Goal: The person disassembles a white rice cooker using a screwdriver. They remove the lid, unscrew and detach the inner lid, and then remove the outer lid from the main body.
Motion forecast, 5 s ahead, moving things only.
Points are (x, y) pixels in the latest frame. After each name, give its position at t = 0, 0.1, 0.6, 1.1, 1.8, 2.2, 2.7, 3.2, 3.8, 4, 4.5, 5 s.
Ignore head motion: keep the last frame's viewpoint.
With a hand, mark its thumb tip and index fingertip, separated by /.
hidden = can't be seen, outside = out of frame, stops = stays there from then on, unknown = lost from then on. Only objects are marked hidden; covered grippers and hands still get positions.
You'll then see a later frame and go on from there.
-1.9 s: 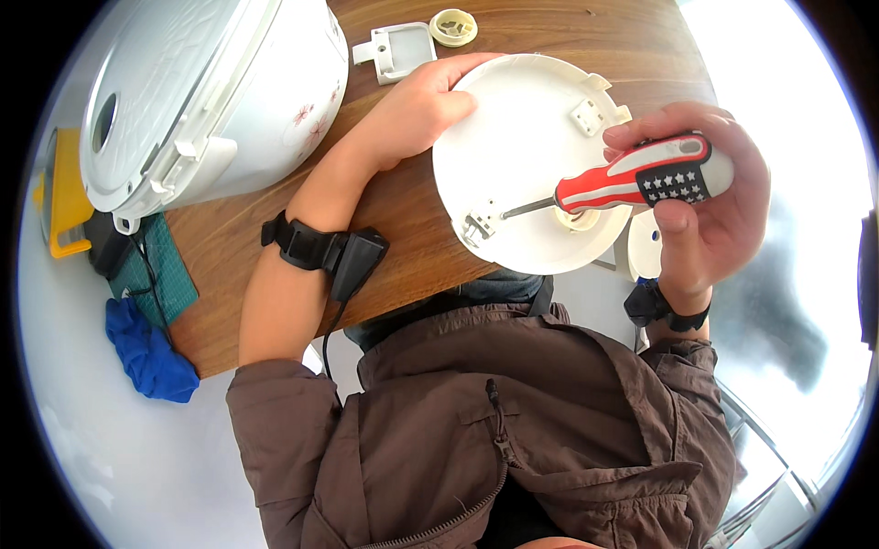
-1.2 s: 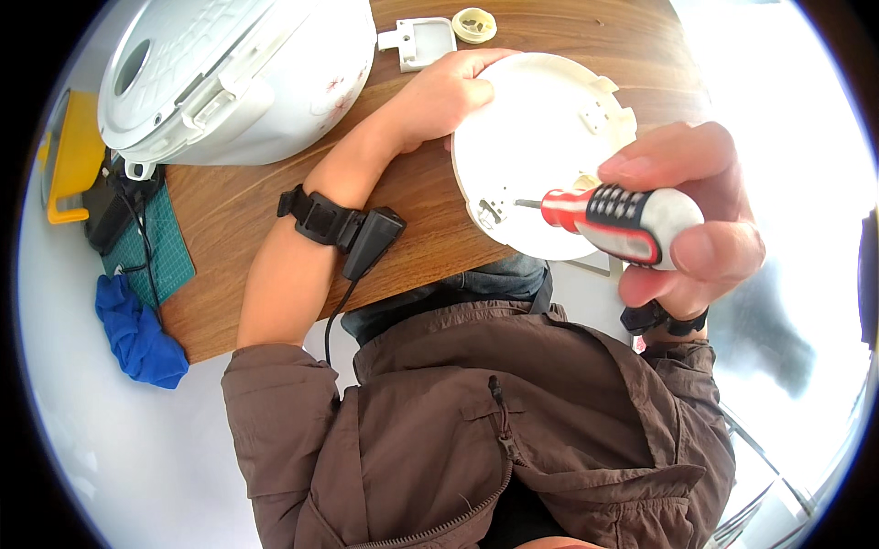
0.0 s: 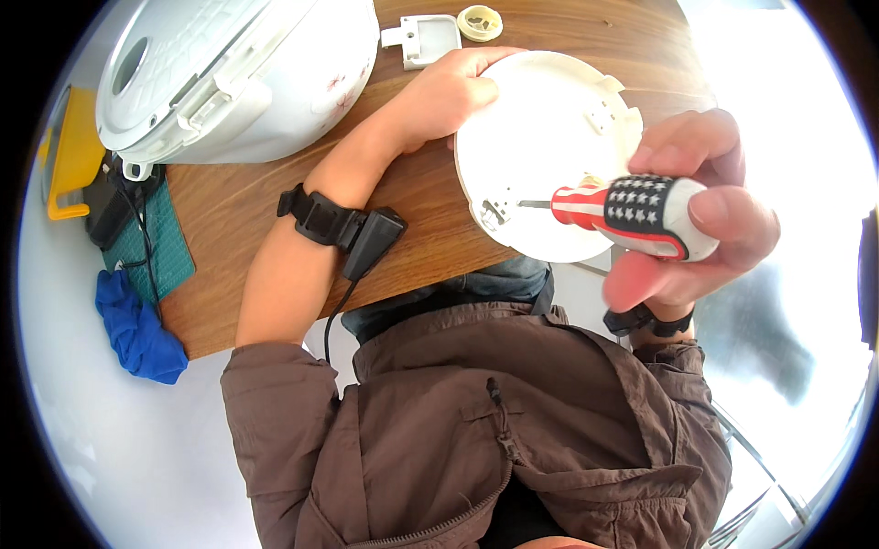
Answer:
flag-patterned screwdriver: (613, 213) (608, 226) (612, 213) (618, 213) (619, 195) (625, 177) (621, 183) (626, 170) (623, 203) (665, 202) (618, 197) (607, 193)
right hand: (632, 296)/(713, 206) (636, 307)/(701, 222) (643, 297)/(691, 203) (635, 301)/(703, 193) (647, 263)/(705, 142) (677, 255)/(732, 111) (649, 238)/(730, 128) (695, 196)/(756, 100) (711, 272)/(765, 182) (745, 283)/(780, 184) (531, 212)/(544, 201) (535, 203)/(534, 198)

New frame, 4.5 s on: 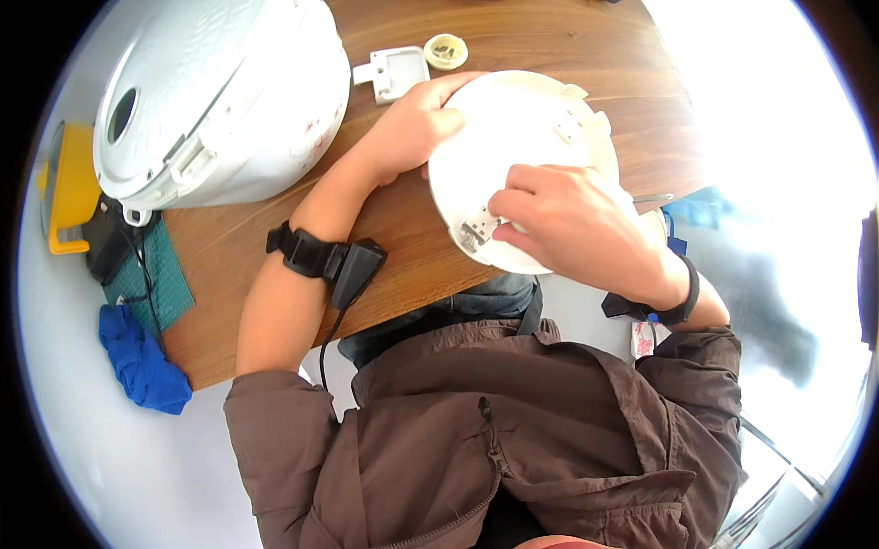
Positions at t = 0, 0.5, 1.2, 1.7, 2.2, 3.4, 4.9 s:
flag-patterned screwdriver: (593, 209) (584, 205) (510, 31) (634, 81) (641, 204) (623, 193) (715, 133)
round white plastic outer lid: (522, 162) (522, 158) (523, 170) (523, 167) (540, 123) (269, 15) (636, 92)
curved white lid handle: hidden hidden hidden hidden hidden (627, 123) (702, 109)
left hand: (463, 121)/(496, 88) (464, 121)/(493, 90) (466, 121)/(493, 88) (462, 117)/(491, 82) (445, 84)/(464, 47) (357, 7)/(514, 24) (615, 71)/(599, 74)
right hand: (509, 232)/(522, 219) (513, 222)/(512, 217) (504, 52)/(503, 46) (575, 21)/(567, 19) (644, 98)/(613, 87) (635, 117)/(599, 101) (695, 93)/(701, 104)

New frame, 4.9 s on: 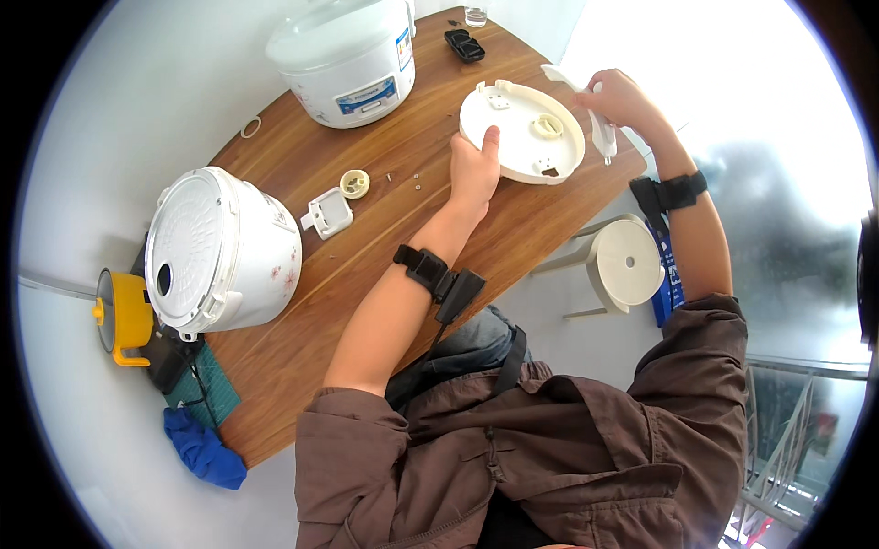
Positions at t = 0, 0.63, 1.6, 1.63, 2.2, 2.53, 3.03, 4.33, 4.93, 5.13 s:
flag-patterned screwdriver: (618, 121) (633, 129) (639, 147) (638, 147) (582, 125) (529, 153) (505, 146) (523, 115) (542, 118) (479, 144)
left hand: (491, 127)/(487, 134) (519, 173)/(498, 138) (335, 269)/(340, 241) (334, 270)/(339, 244) (333, 270)/(335, 265) (355, 240)/(356, 236) (412, 187)/(412, 177) (485, 115)/(492, 109) (429, 237)/(433, 228) (454, 260)/(458, 248)
right hand: (576, 97)/(594, 101) (592, 106)/(606, 111) (596, 106)/(600, 109) (596, 105)/(600, 109) (556, 119)/(558, 103) (452, 171)/(450, 164) (425, 170)/(424, 166) (514, 128)/(518, 129) (463, 99)/(470, 93) (410, 161)/(411, 156)

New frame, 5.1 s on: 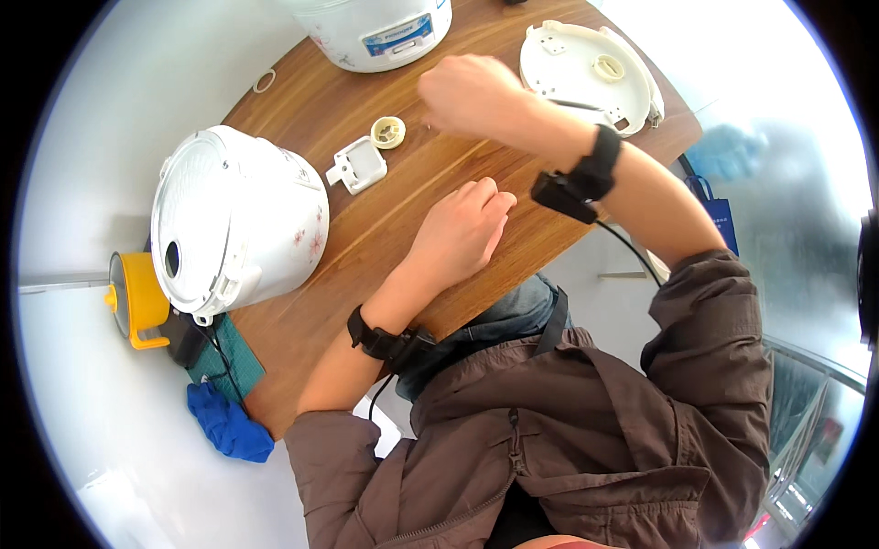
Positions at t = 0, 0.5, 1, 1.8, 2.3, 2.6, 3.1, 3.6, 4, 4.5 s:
flag-patterned screwdriver: (527, 95) (562, 89) (591, 85) (477, 86) (556, 80) (595, 81) (645, 86) (651, 120) (585, 180) (577, 190)
round cream steam valve cap: (387, 132) (387, 132) (387, 132) (387, 132) (391, 126) (544, 54) (604, 83) stops
small white square plastic tray: (358, 165) (358, 165) (358, 165) (358, 165) (353, 155) (351, 163) (508, 51) (549, 45) (563, 59) (563, 59)
left hand: (501, 218)/(506, 206) (500, 218)/(506, 210) (506, 216)/(512, 209) (502, 209)/(505, 203) (393, 163)/(389, 159) (396, 174)/(402, 158) (537, 100)/(556, 81) (563, 82)/(575, 66) (365, 160)/(366, 144) (373, 159)/(374, 155)
right hand: (451, 110)/(452, 105) (457, 116)/(459, 112) (577, 96)/(584, 93) (443, 99)/(445, 76) (409, 127)/(410, 114) (544, 68)/(547, 42) (620, 85)/(628, 62) (621, 110)/(622, 87) (522, 148)/(529, 144) (505, 173)/(509, 172)

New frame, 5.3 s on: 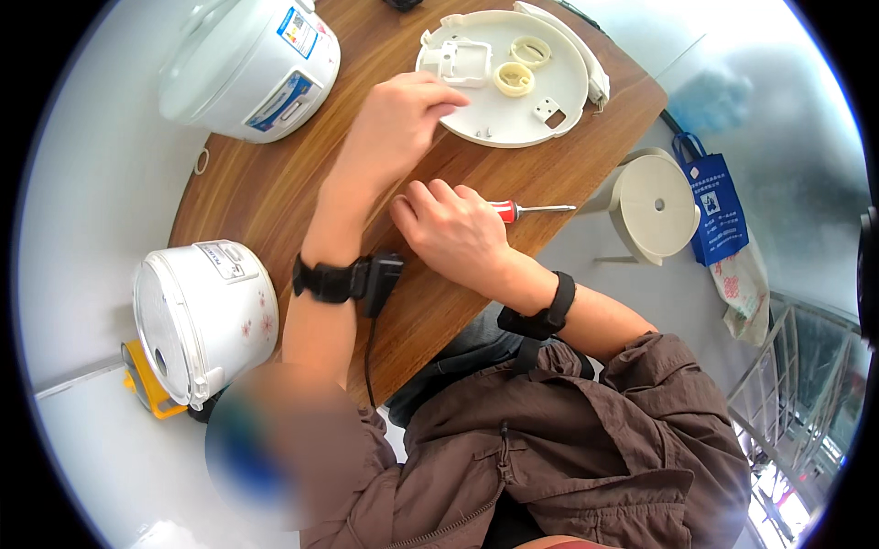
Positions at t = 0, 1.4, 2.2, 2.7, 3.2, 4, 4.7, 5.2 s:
flag-patterned screwdriver: (500, 211) (343, 186) (79, 282) (81, 225) (87, 220) (82, 264) (82, 290) (76, 258)
white rice cooker with exposed metal lid: (206, 321) (206, 321) (217, 287) (232, 281) stops
left hand: (448, 107)/(458, 102) (194, 430)/(137, 369) (137, 354)/(132, 318) (145, 347)/(134, 307) (149, 351)/(137, 310) (150, 353)/(141, 315) stops
right hand: (419, 219)/(420, 215) (329, 192)/(290, 169) unknown

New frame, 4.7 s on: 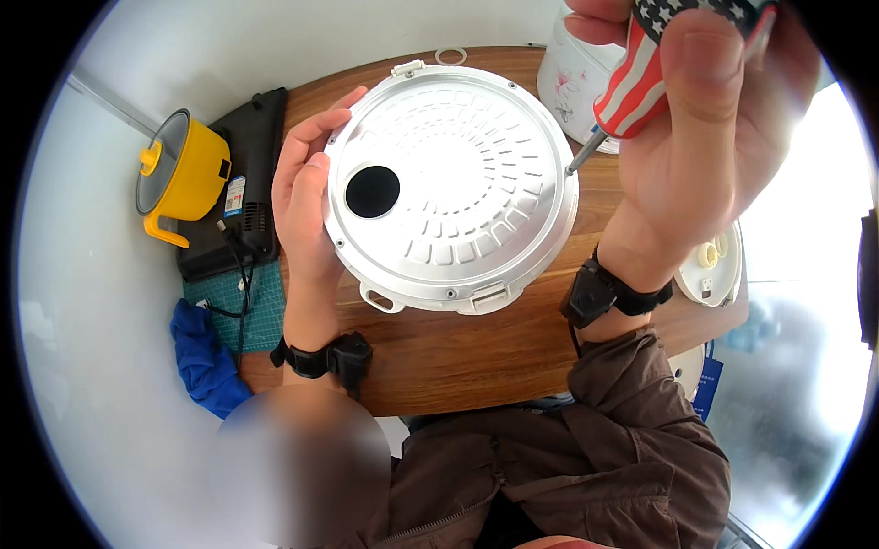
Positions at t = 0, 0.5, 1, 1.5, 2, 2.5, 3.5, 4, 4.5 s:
flag-patterned screwdriver: (643, 77) (662, 63) (634, 74) (630, 78) (637, 78) (644, 87) (662, 72) (671, 64) (651, 62)

